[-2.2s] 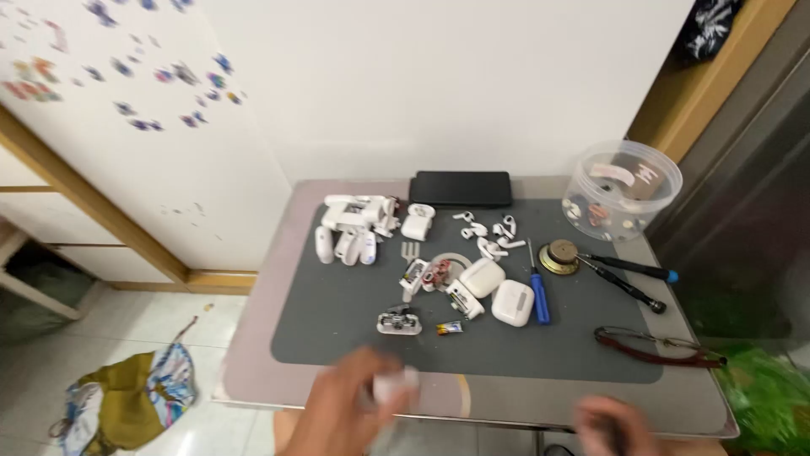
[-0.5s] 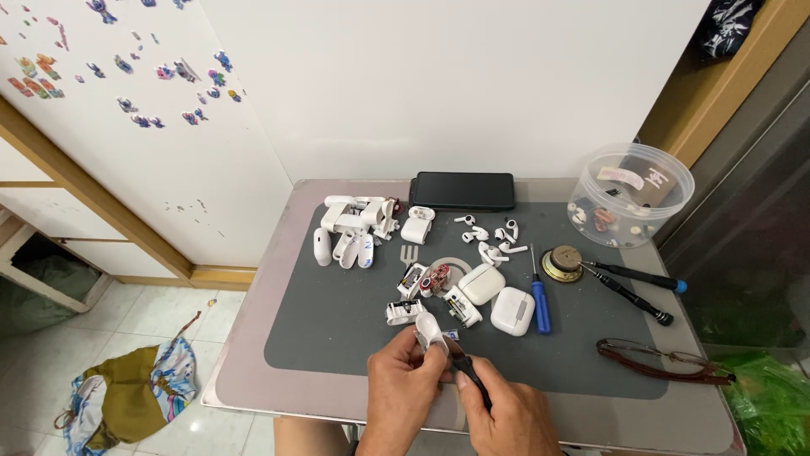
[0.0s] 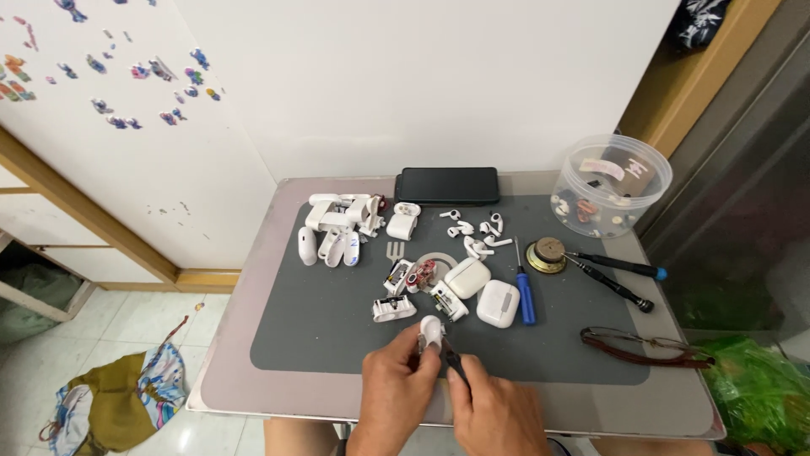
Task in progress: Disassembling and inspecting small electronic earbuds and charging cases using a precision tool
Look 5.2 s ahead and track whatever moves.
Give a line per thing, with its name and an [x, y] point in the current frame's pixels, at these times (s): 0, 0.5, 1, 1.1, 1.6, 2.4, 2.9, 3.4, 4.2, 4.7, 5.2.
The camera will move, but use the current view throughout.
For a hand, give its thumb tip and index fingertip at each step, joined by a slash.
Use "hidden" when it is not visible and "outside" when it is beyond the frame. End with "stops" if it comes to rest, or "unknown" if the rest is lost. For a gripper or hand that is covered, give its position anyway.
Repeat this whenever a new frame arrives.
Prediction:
black-handled pry knife: [454, 362] [425, 369] [422, 408] [416, 366] [432, 412] [466, 344] [475, 345] [374, 323] [400, 364] hidden hidden
white charging case lid: [430, 333] [395, 338] [403, 356] [404, 355] [411, 351] [352, 272] [322, 232] [326, 269] [335, 339] hidden hidden
left hand: [430, 346]/[433, 353] [412, 308]/[414, 354] [415, 304]/[405, 349] [416, 305]/[403, 345] [405, 299]/[407, 348] [343, 250]/[344, 272] [331, 213]/[348, 204] [339, 305]/[347, 276] [357, 323]/[364, 332] [378, 222]/[368, 218] [420, 362]/[433, 359]
right hand: [452, 377]/[459, 368] [420, 375]/[446, 401] [407, 365]/[408, 407] [408, 373]/[438, 402] [409, 350]/[410, 398] [452, 345]/[456, 368] [467, 352]/[450, 335] [328, 330]/[347, 342] [370, 356]/[357, 360] unknown

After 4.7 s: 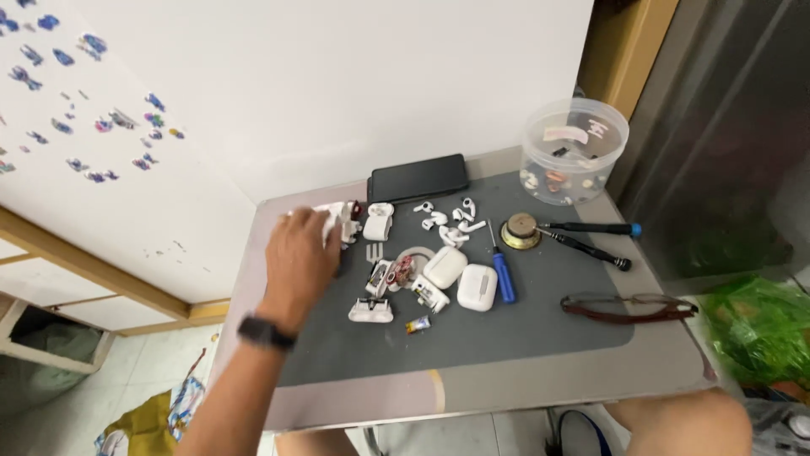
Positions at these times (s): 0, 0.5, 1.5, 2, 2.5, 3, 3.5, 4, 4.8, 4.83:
white case insert with dark electronics: [371, 310] [371, 310] [371, 310] [371, 310] [371, 310] [348, 290] [363, 297] stops
left hand: [336, 229]/[326, 227] [400, 359]/[411, 354] [382, 313]/[373, 288] [437, 304]/[416, 265] [339, 270]/[333, 252] [342, 299]/[347, 294] [354, 287]/[358, 282] [359, 340]/[344, 347] [448, 283]/[443, 252] [446, 284]/[446, 247]

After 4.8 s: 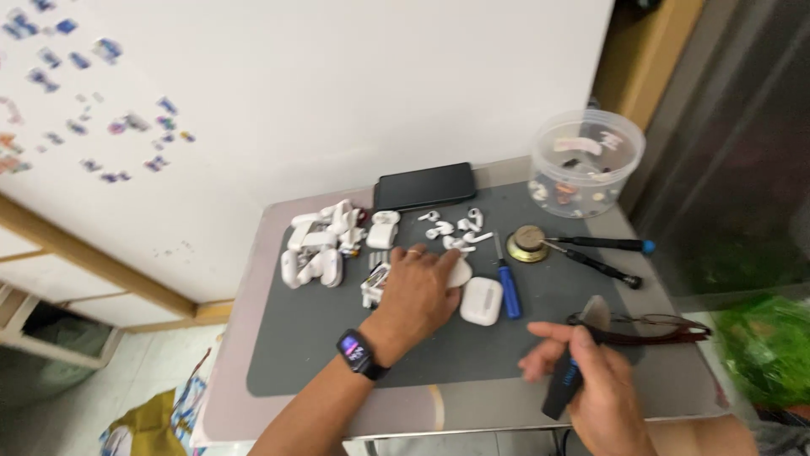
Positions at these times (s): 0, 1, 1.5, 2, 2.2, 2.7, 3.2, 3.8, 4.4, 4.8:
black-handled pry knife: [571, 365] [482, 351] [485, 335] [465, 336] [475, 333] [441, 366] [405, 377] stops
off-white charging case body: [457, 271] [428, 377] [392, 353] [363, 360] [361, 363] [368, 355] [376, 356] [378, 354] [376, 354] [387, 357]
white charging case lid: hidden [440, 367] [402, 359] [371, 363] [371, 365] [379, 351] [383, 339] [387, 339] [382, 340] [392, 344]
left hand: [453, 290]/[455, 253] [402, 365]/[410, 344] [360, 319]/[386, 327] [326, 327]/[358, 323] [320, 329]/[351, 324] [330, 335]/[350, 321] [349, 337]/[354, 322] [353, 336]/[357, 325] [347, 335]/[355, 325] [364, 340]/[367, 327]
right hand: [582, 329]/[532, 329] [448, 350]/[445, 320] [460, 344]/[459, 330] [463, 329]/[437, 312] [476, 322]/[451, 326] [445, 374]/[431, 370] [404, 386]/[424, 414] [400, 390]/[421, 409] [401, 390]/[430, 417] [403, 393]/[429, 416]

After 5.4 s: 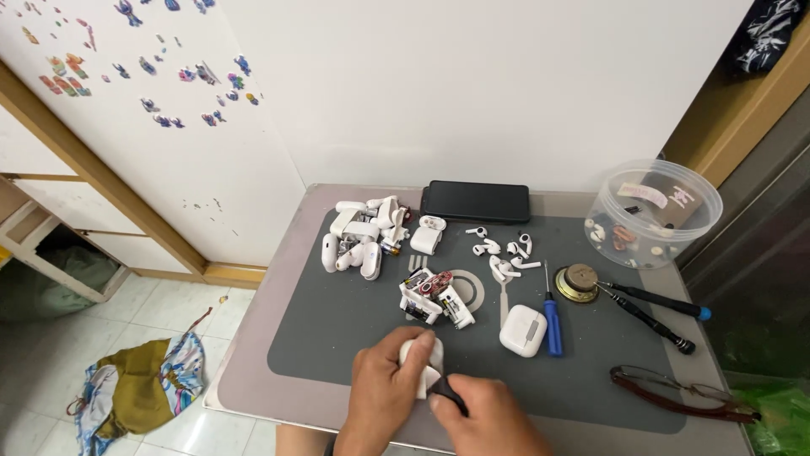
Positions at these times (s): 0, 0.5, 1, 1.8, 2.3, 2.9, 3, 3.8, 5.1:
black-handled pry knife: [445, 390] [430, 381] [500, 374] [514, 380] [488, 382] [500, 375] [500, 375] [525, 368] [480, 391]
off-white charging case body: [418, 362] [412, 350] [361, 355] hidden hidden hidden hidden hidden hidden
white case insert with green circuit board: hidden hidden [397, 357] [397, 357] [450, 378] [445, 374] [442, 373] [398, 326] [455, 342]
white charging case lid: hidden hidden [411, 354] [411, 354] [462, 367] [473, 374] [472, 371] [486, 356] [438, 375]
left hand: [427, 338]/[433, 346] [412, 331]/[408, 329] [348, 322]/[373, 320] [358, 271]/[352, 242] [462, 401]/[447, 348] [447, 401]/[443, 343] [443, 398]/[438, 340] [404, 335]/[399, 309] [439, 347]/[449, 337]
right hand: [434, 399]/[469, 410] [432, 390]/[447, 403] [486, 376]/[478, 390] [506, 373]/[486, 377] [452, 388]/[467, 371] [471, 383]/[470, 418] [470, 383]/[468, 414] [491, 368]/[486, 371] [470, 396]/[484, 427]

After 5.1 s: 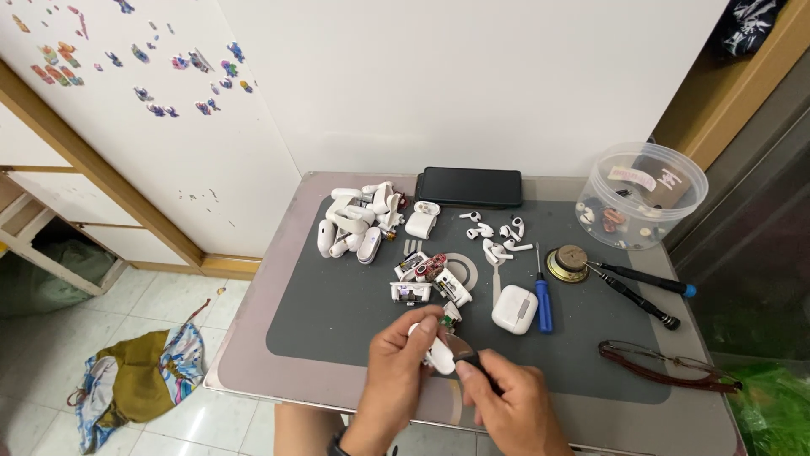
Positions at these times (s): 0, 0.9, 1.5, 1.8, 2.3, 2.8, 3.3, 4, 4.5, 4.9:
black-handled pry knife: [473, 362] [451, 380] [444, 378] [446, 380] [447, 399] [445, 352] [454, 347] [454, 362] [463, 358] [483, 357]
white charging case lid: [433, 350] [419, 354] [424, 358] [428, 360] [420, 352] [412, 349] [405, 347] [417, 357] [426, 377] [366, 335]
left hand: [434, 321]/[444, 313] [403, 312]/[432, 305] [407, 323]/[432, 309] [416, 324]/[442, 314] [410, 304]/[443, 323] [411, 309]/[424, 328] [400, 315]/[413, 297] [416, 327]/[435, 327] [424, 334]/[439, 318] [381, 326]/[388, 314]
right hand: [464, 367]/[477, 397] [443, 386]/[464, 415] [436, 385]/[458, 402] [440, 389]/[465, 406] [434, 369]/[434, 403] [422, 344]/[438, 374] [436, 341]/[433, 352] [411, 370]/[432, 373] [438, 359]/[438, 368] [450, 339]/[447, 345]

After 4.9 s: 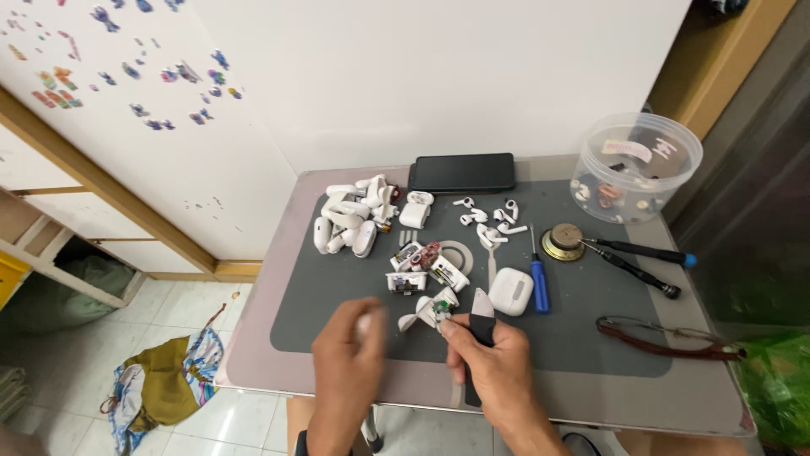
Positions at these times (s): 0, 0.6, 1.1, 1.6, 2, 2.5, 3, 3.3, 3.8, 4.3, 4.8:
black-handled pry knife: [480, 339] [486, 338] [459, 337] [497, 335] [500, 336] [582, 334] [594, 333] [522, 340] [520, 329] [492, 345] [471, 346]
white charging case with metal hinge: [510, 290] [510, 290] [510, 290] [510, 290] [510, 290] [510, 290] [516, 286] [471, 333] [443, 335] [443, 330] [435, 323]
white charging case lid: [364, 326] [356, 319] [393, 330] hidden hidden hidden hidden hidden hidden hidden hidden
white plastic lid liner: [416, 317] [373, 290] [415, 323] hidden hidden hidden hidden hidden hidden hidden hidden
left hand: [377, 316]/[384, 304] [370, 312]/[376, 299] [419, 323]/[424, 319] [348, 185]/[357, 181] [367, 182]/[363, 171] [418, 327]/[413, 300] [516, 309]/[513, 296] [482, 346]/[480, 335] [430, 320]/[442, 299] [431, 320]/[435, 295] [421, 311]/[429, 288]
right hand: [446, 324]/[444, 330] [456, 324]/[451, 328] [435, 334]/[426, 333] [476, 316]/[462, 308] [484, 316]/[468, 309] [568, 306]/[545, 306] [560, 313]/[560, 292] [494, 350]/[496, 326] [485, 327]/[488, 299] [450, 353]/[477, 312] [472, 361]/[472, 369]

